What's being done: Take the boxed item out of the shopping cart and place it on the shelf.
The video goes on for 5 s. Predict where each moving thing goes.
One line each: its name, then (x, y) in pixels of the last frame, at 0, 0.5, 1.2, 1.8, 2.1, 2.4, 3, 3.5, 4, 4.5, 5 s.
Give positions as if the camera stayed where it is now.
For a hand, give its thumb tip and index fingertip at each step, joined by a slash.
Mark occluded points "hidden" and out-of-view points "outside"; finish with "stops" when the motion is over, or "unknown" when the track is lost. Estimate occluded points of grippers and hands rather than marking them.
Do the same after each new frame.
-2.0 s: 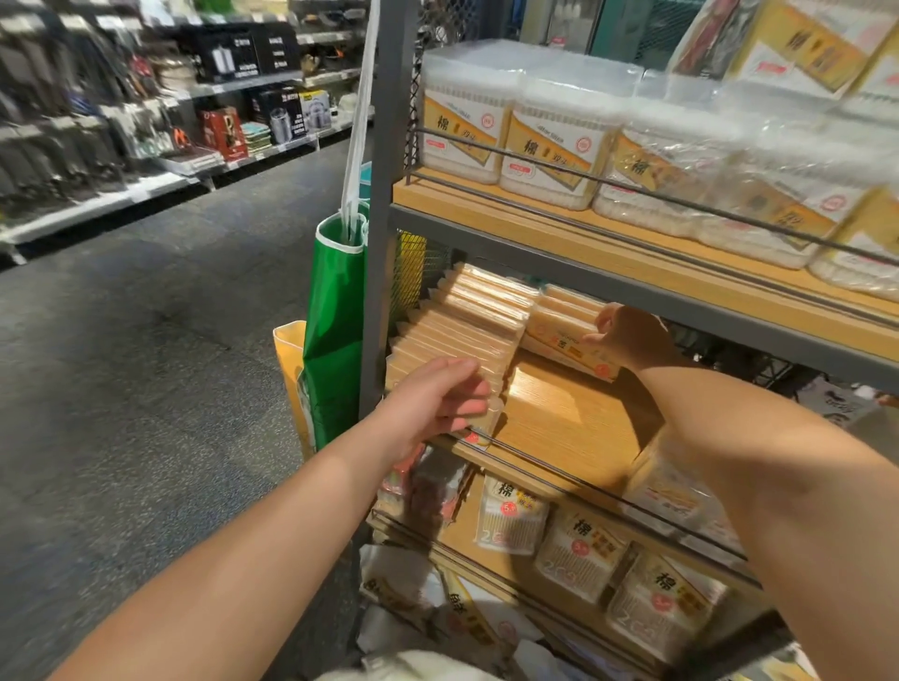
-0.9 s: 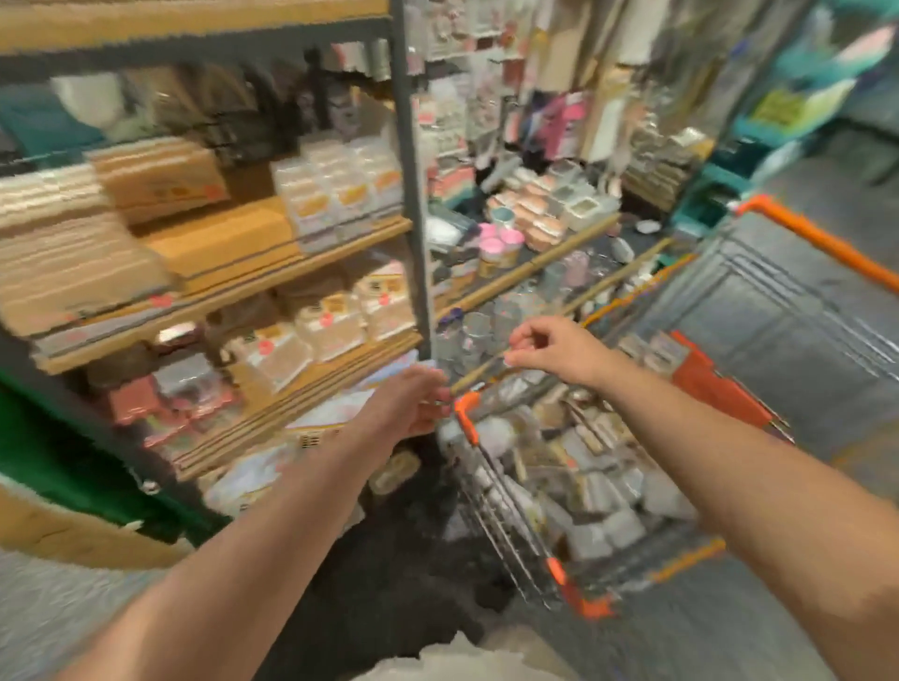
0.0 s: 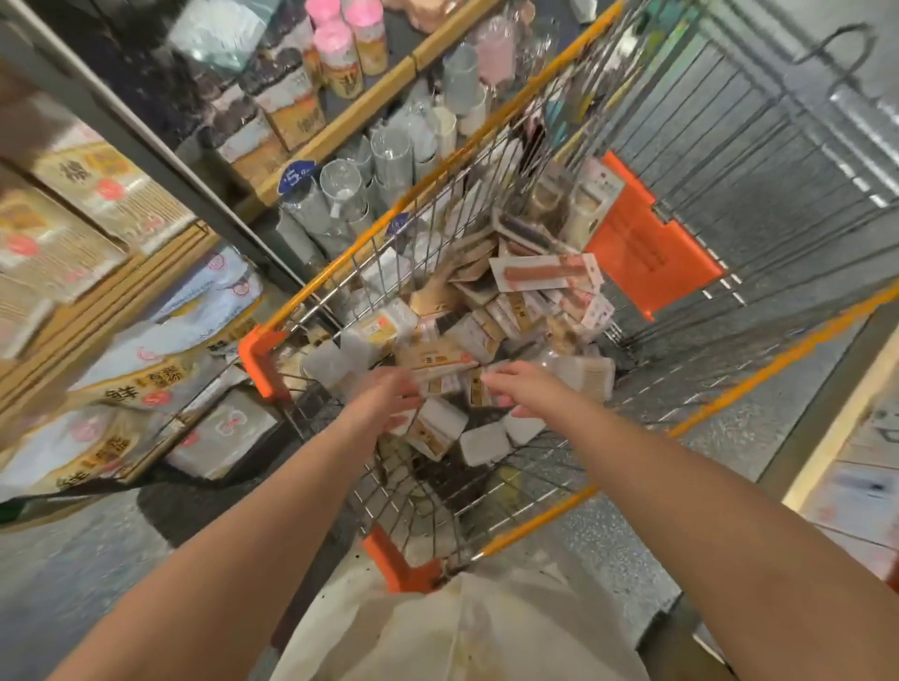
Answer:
cotton swab box with yellow label: (382, 330) (372, 324) (419, 339) (443, 352) (436, 348) (426, 326) (122, 604) hidden hidden hidden hidden
cotton swab box with yellow label: (583, 379) (583, 379) (583, 379) (579, 382) (555, 374) (534, 338) (396, 405) outside outside hidden hidden
left hand: (409, 371)/(415, 376) (341, 349)/(340, 345) (430, 333)/(401, 332) (443, 363)/(432, 350) (427, 356)/(415, 346) (421, 325)/(412, 322) (217, 513)/(222, 442) unknown
right hand: (480, 374)/(486, 382) (368, 326)/(366, 340) (484, 319)/(445, 340) (551, 363)/(608, 350) (538, 368)/(573, 348) (544, 301)/(528, 323) (394, 306)/(339, 377) outside outside unknown

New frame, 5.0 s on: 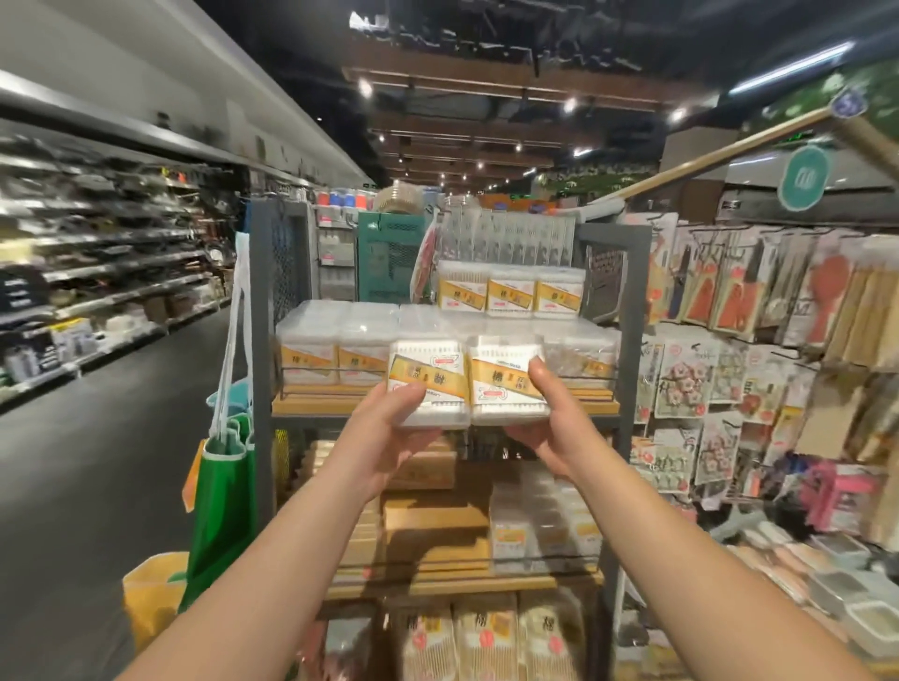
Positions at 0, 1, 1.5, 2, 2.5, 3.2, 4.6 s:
cotton swab box with yellow label: (428, 381) (425, 270) (456, 294) (456, 292) (462, 290) hidden hidden
cotton swab box with yellow label: (508, 379) (508, 290) (509, 291) (509, 293) (512, 293) hidden hidden
left hand: (425, 387)/(428, 381) (429, 249)/(397, 237) (481, 285)/(472, 251) (473, 290)/(438, 266) (468, 272)/(425, 246) (794, 602)/(797, 572) outside
right hand: (524, 362)/(501, 369) (519, 288)/(526, 289) (529, 275)/(533, 281) (525, 261)/(532, 280) (539, 268)/(537, 290) outside outside

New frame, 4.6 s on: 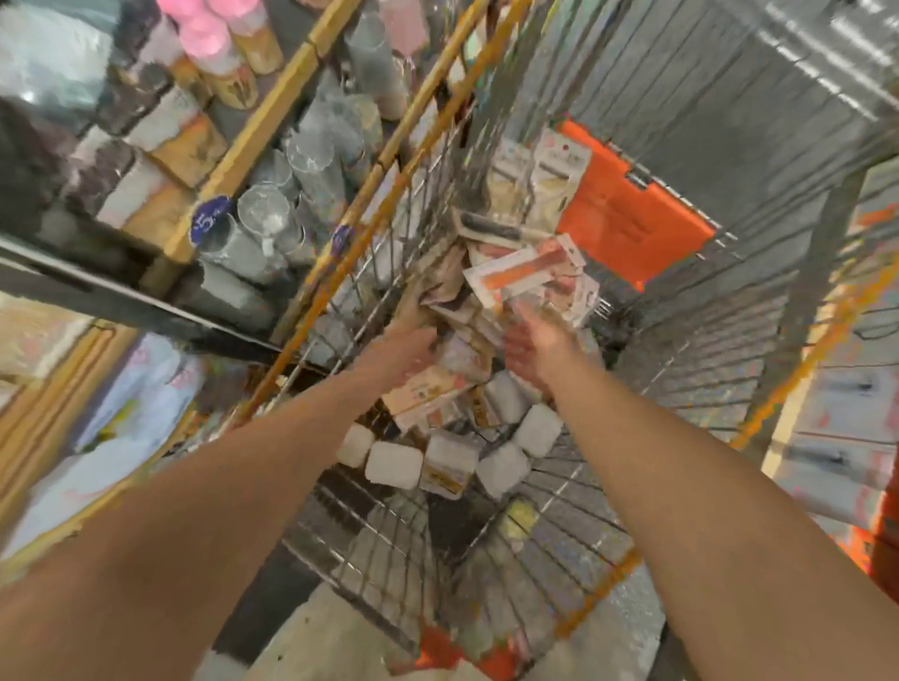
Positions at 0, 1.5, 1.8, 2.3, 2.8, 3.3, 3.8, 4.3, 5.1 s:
small clear floss pick box: hidden (442, 381) (434, 378) (423, 364) (428, 350) (425, 377) hidden hidden hidden
cotton swab box with yellow label: hidden (505, 318) (505, 318) (506, 317) (500, 375) (479, 367) (462, 396) (452, 365) (446, 370)
left hand: (434, 330)/(429, 343) (418, 356)/(425, 365) (422, 367)/(421, 360) (417, 372)/(426, 364) (425, 355)/(439, 327) (447, 334)/(458, 346) (456, 367)/(455, 382) (451, 362)/(438, 364) (445, 370)/(430, 367)
right hand: (512, 299)/(510, 323) (429, 404)/(463, 381) (469, 385)/(499, 355) (501, 317)/(520, 318) (506, 376)/(506, 356) (482, 351)/(480, 331) (467, 375)/(464, 370) (549, 349)/(547, 377) (529, 368)/(537, 377)

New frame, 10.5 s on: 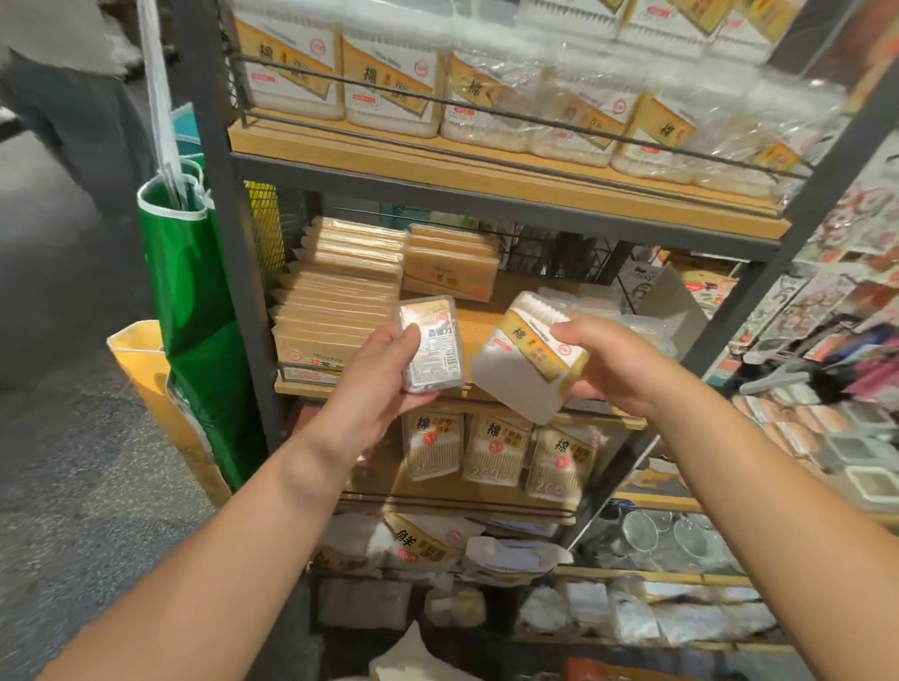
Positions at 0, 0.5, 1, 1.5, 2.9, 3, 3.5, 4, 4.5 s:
small clear floss pick box: (430, 344) (496, 291) (514, 268) (542, 290) hidden hidden hidden hidden hidden
cotton swab box with yellow label: (530, 357) (574, 415) (572, 436) (569, 452) (634, 255) (637, 194) (798, 5) stops
left hand: (416, 332)/(429, 329) (491, 280)/(478, 257) (510, 241)/(506, 233) (533, 254)/(515, 284) (616, 219)/(616, 170) (609, 170)/(605, 97) outside outside outside
right hand: (549, 335)/(528, 334) (590, 391)/(574, 393) (589, 417)/(569, 397) (587, 430)/(563, 414) (658, 237)/(639, 187) (663, 167)/(661, 107) outside outside outside

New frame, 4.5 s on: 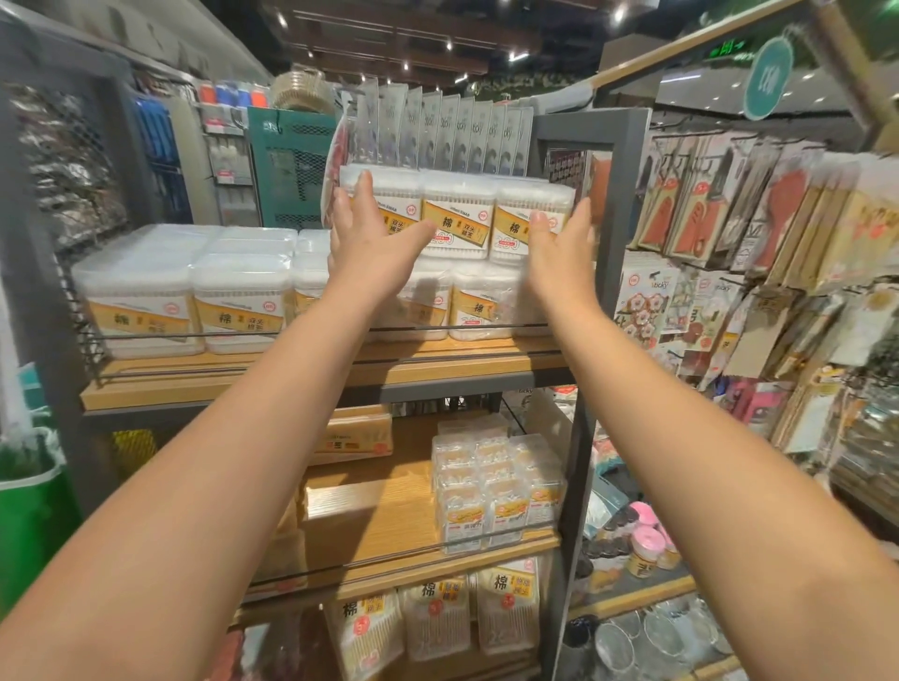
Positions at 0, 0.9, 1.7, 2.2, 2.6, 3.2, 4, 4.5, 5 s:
left hand: (429, 219)/(362, 166) (830, 637)/(787, 556) outside outside outside outside outside outside outside
right hand: (541, 212)/(586, 198) (871, 657)/(896, 646) outside outside outside outside outside outside outside

